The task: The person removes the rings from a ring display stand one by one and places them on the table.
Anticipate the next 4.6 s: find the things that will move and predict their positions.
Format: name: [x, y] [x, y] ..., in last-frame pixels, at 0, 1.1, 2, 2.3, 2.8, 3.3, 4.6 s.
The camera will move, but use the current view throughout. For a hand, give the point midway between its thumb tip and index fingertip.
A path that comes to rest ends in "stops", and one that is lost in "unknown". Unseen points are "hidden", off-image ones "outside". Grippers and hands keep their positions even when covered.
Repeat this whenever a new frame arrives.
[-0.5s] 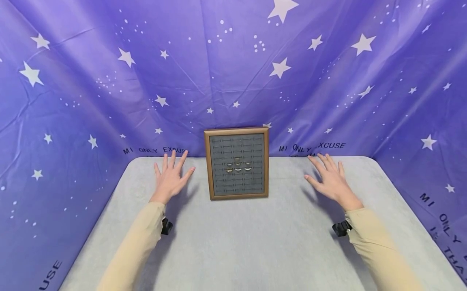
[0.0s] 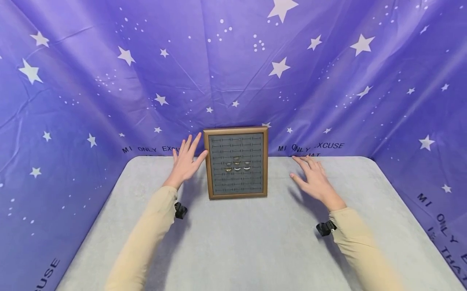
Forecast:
thin metal ring: [236, 158] [236, 158] [236, 158] [236, 158] [236, 159] [236, 160] [249, 163]
right hand: [296, 166] [266, 161] [241, 159] [240, 160] [239, 161] [239, 161] [252, 165]

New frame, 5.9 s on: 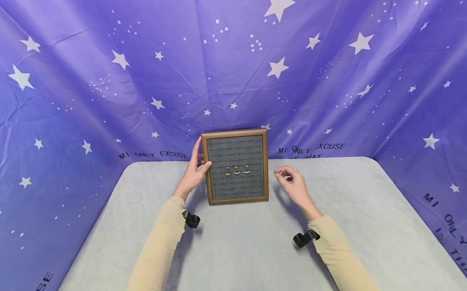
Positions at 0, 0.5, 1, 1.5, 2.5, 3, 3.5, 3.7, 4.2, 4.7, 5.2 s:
thin metal ring: [276, 173] [282, 177] [287, 182] [290, 189] [291, 194] [291, 195] hidden hidden hidden [291, 194] [291, 194]
right hand: [280, 174] [288, 178] [292, 183] [295, 190] [296, 196] [295, 194] [281, 179] [274, 176] [260, 172] [252, 168] [244, 167]

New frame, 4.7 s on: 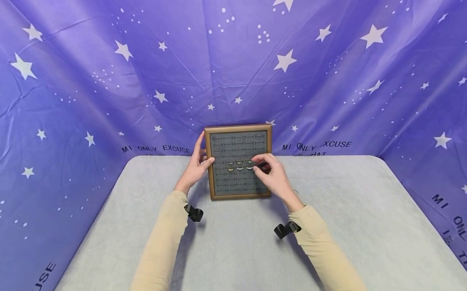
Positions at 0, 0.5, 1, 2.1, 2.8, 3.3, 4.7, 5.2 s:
thin metal ring: [231, 163] [231, 163] [231, 163] [230, 165] [231, 166] [235, 167] [255, 176] [265, 178]
right hand: [256, 165] [248, 163] [239, 164] [233, 165] [234, 166] [239, 166] [258, 176] [268, 179]

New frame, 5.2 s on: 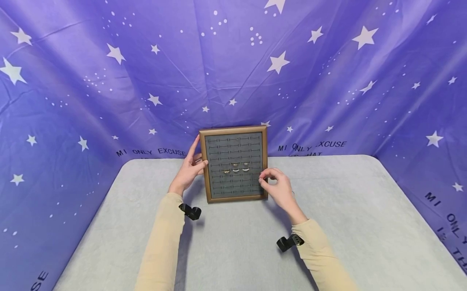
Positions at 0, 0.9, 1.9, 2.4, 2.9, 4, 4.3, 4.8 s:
thin metal ring: [260, 179] [279, 183] [292, 184] [299, 187] [301, 190] stops
right hand: [263, 180] [283, 183] [297, 185] [304, 187] [307, 191] [307, 194] [307, 194] [306, 186]

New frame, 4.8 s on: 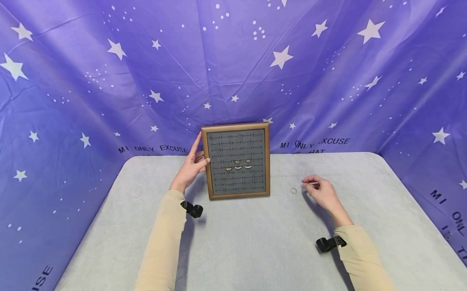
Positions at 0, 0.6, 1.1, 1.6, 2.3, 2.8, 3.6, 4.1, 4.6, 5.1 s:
right hand: [308, 184] [297, 179] [285, 176] [272, 170] [261, 164] [252, 162] [241, 164] stops

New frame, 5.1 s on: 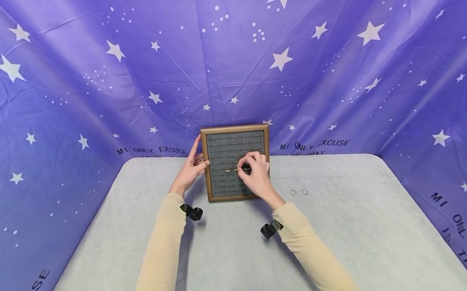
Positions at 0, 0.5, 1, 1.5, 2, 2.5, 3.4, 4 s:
thin metal ring: [239, 167] [244, 168] [249, 170] [258, 174] [267, 176] [275, 179] [297, 185] [308, 189]
right hand: [242, 169] [246, 169] [252, 172] [262, 175] [270, 176] [280, 180] [302, 185] [312, 189]

